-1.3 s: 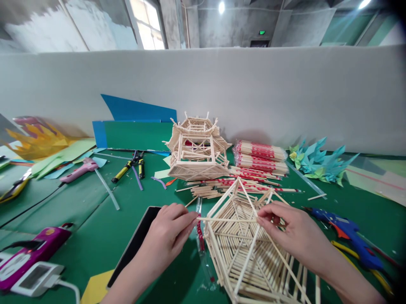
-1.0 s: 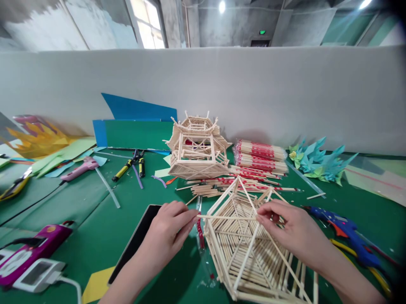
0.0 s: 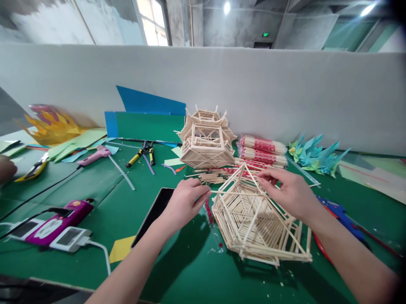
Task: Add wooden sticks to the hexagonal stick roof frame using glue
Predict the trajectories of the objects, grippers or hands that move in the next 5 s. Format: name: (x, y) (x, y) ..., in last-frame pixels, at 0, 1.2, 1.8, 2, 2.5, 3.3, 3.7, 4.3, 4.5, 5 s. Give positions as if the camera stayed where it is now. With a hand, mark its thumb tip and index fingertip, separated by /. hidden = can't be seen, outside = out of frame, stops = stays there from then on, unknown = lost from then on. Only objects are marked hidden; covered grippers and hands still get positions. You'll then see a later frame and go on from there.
wooden stick pagoda model: (206, 140) (209, 139) (214, 139) (215, 140) (216, 139) (210, 138) stops
right hand: (259, 180)/(255, 179) (231, 151)/(231, 146) (239, 150)/(237, 145) (240, 150)/(238, 145) (242, 150)/(240, 145) (232, 151)/(231, 147) (229, 152)/(228, 147) unknown

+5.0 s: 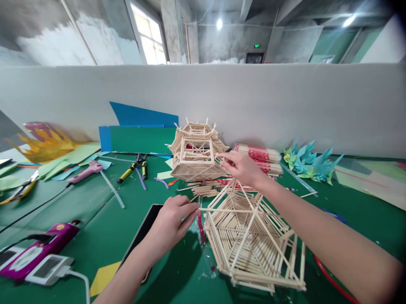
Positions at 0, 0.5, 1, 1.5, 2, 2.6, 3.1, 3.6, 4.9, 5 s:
left hand: (197, 211)/(201, 212) (198, 211)/(201, 211) (197, 211)/(201, 211) (198, 210)/(201, 211) (201, 210)/(204, 211) (201, 210)/(205, 213) (200, 210)/(205, 212) (200, 210)/(205, 212) (206, 210)/(208, 212) (204, 210)/(207, 212)
right hand: (222, 164)/(219, 160) (270, 186)/(273, 194) (267, 213)/(258, 206) (261, 215)/(250, 208) (261, 215)/(251, 209) (261, 215)/(250, 209) (261, 215)/(250, 209) (261, 216)/(251, 209) (263, 214)/(253, 207) (268, 211)/(258, 202)

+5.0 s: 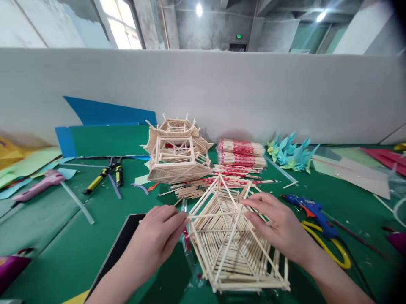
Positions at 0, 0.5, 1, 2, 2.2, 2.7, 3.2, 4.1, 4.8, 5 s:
wooden stick: (212, 215) (210, 212) (212, 211) (212, 209) (212, 209) (215, 198) (235, 167) (260, 173) (255, 155) (251, 148)
scissors with red and yellow handles: (312, 233) (312, 233) (311, 238) (315, 235) (316, 234) (308, 232) (294, 229) (270, 222) (265, 213) (261, 207)
left hand: (184, 222)/(188, 221) (177, 232)/(186, 216) (185, 230)/(189, 219) (187, 223)/(190, 219) (186, 223)/(190, 221) (187, 218)/(192, 214) (207, 200)/(212, 198) (233, 204)/(238, 212) (224, 192)/(228, 199) (218, 188)/(222, 196)
right hand: (252, 214)/(242, 204) (332, 226)/(329, 224) (323, 242)/(319, 240) unknown

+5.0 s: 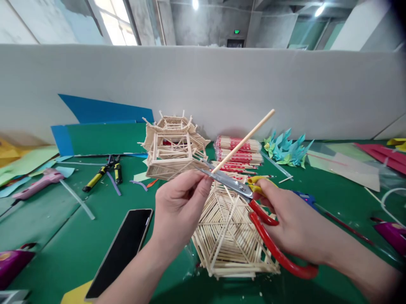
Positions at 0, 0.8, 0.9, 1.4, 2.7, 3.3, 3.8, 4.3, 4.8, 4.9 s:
wooden stick: (242, 142) (254, 165) (256, 165) (270, 176) (270, 174) (269, 172) (269, 173) (267, 174) (272, 175) (269, 177)
scissors with red and yellow handles: (251, 197) (259, 211) (261, 212) (269, 220) (267, 221) (267, 220) (269, 223) stops
left hand: (211, 181)/(216, 188) (220, 198)/(228, 211) (221, 200)/(230, 212) (230, 207)/(238, 225) (229, 207)/(236, 225) (230, 207)/(236, 223) (236, 208)/(242, 224) (237, 207)/(245, 222) (241, 210)/(244, 230) (241, 210)/(244, 229)
right hand: (252, 216)/(255, 207) (259, 227)/(258, 216) (259, 228)/(256, 217) (263, 238)/(270, 228) (264, 240)/(258, 221) (262, 243)/(253, 215) (264, 248)/(255, 214) (264, 242)/(258, 216) (266, 242)/(258, 212) (265, 242)/(259, 216)

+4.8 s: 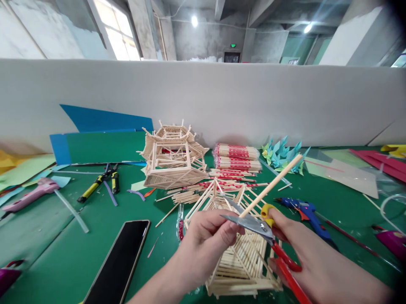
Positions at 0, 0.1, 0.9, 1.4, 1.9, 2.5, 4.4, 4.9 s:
wooden stick: (270, 187) (267, 188) (264, 183) (264, 185) (263, 189) (263, 195) hidden outside
scissors with red and yellow handles: (271, 236) (271, 237) (266, 231) (267, 233) (267, 237) (269, 241) (294, 247) (294, 247)
left hand: (241, 223)/(244, 244) (240, 223)/(244, 243) (231, 218)/(238, 230) (232, 221)/(239, 235) (238, 226)/(244, 243) (240, 232)/(245, 250) unknown
right hand: (268, 256)/(258, 223) (266, 256)/(260, 228) (261, 252)/(256, 222) (264, 258)/(253, 215) (264, 257)/(258, 227) (269, 266)/(258, 230) unknown

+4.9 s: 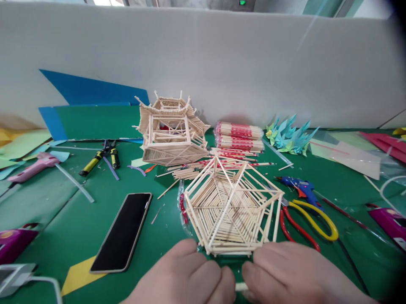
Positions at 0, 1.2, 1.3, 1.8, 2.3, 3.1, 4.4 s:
wooden stick: (242, 287) (260, 178) (270, 172) (291, 191) (245, 172) (208, 184) (202, 187)
wooden stick offcut: hidden (174, 166) (161, 172) (158, 232) (162, 230) stops
left hand: (224, 265)/(216, 291) (179, 187)/(184, 180) (169, 188)/(170, 182) (174, 204)/(174, 215) (168, 207)/(168, 202) (178, 190)/(185, 187) (190, 197)/(195, 189)
right hand: (247, 274)/(264, 293) (266, 190)/(257, 196) (281, 183)/(270, 180) (296, 168)/(289, 172) (255, 158)/(250, 161) (220, 181)/(217, 184) (213, 186)/(210, 188)

